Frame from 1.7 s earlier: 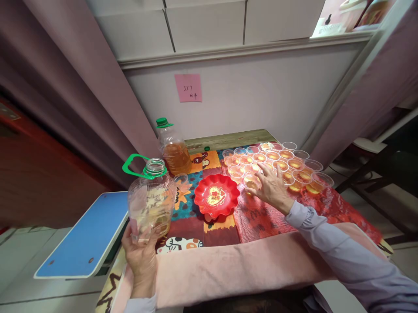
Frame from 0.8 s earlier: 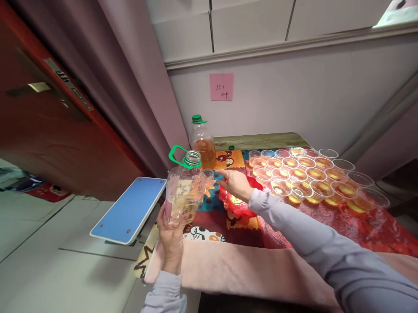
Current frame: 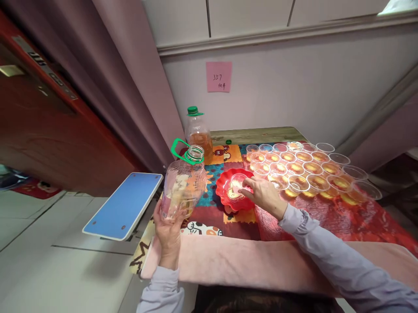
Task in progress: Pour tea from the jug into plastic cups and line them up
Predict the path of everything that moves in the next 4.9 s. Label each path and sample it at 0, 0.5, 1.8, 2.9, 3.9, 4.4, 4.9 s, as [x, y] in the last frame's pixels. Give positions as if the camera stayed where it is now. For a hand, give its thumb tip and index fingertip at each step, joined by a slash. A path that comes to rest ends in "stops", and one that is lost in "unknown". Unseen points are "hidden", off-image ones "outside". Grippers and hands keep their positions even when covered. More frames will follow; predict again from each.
left hand: [185, 210]/[162, 200] [185, 210]/[161, 200] [171, 213]/[150, 194] [173, 208]/[151, 186] [174, 205]/[154, 181] stops
right hand: [240, 188]/[245, 188] [239, 189]/[246, 173] [225, 208]/[224, 186] [230, 208]/[222, 187] stops

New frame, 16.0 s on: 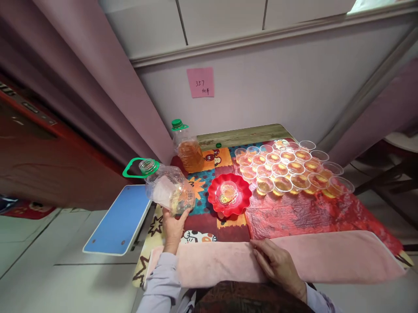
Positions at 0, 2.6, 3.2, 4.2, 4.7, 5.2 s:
clear plastic cup: [228, 192] [281, 201] stops
left hand: [187, 208]/[172, 204] [185, 207]/[168, 200] [208, 225]/[206, 222] [216, 206]/[212, 205] [221, 202]/[208, 192] [223, 204]/[212, 195]
right hand: [257, 250]/[249, 244] [275, 204]/[290, 188] [252, 218]/[251, 214] [243, 216]/[240, 208] [243, 214]/[245, 198] [242, 214]/[243, 203]

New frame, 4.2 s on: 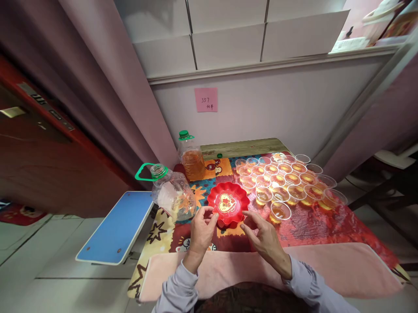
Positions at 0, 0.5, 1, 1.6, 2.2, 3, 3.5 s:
red scalloped bowl: [228, 204] [228, 204] [229, 204] [233, 212] stops
left hand: [218, 213]/[213, 212] [223, 210]/[210, 200] [225, 212]/[214, 204] [220, 213]/[207, 202] [231, 207]/[223, 220] [220, 171]/[233, 203] [236, 184]/[230, 201]
right hand: [244, 223]/[241, 216] [244, 223]/[246, 207] [243, 224]/[244, 212] [246, 222]/[247, 207] [236, 213]/[243, 219] [239, 173]/[236, 201] [232, 184]/[237, 198]

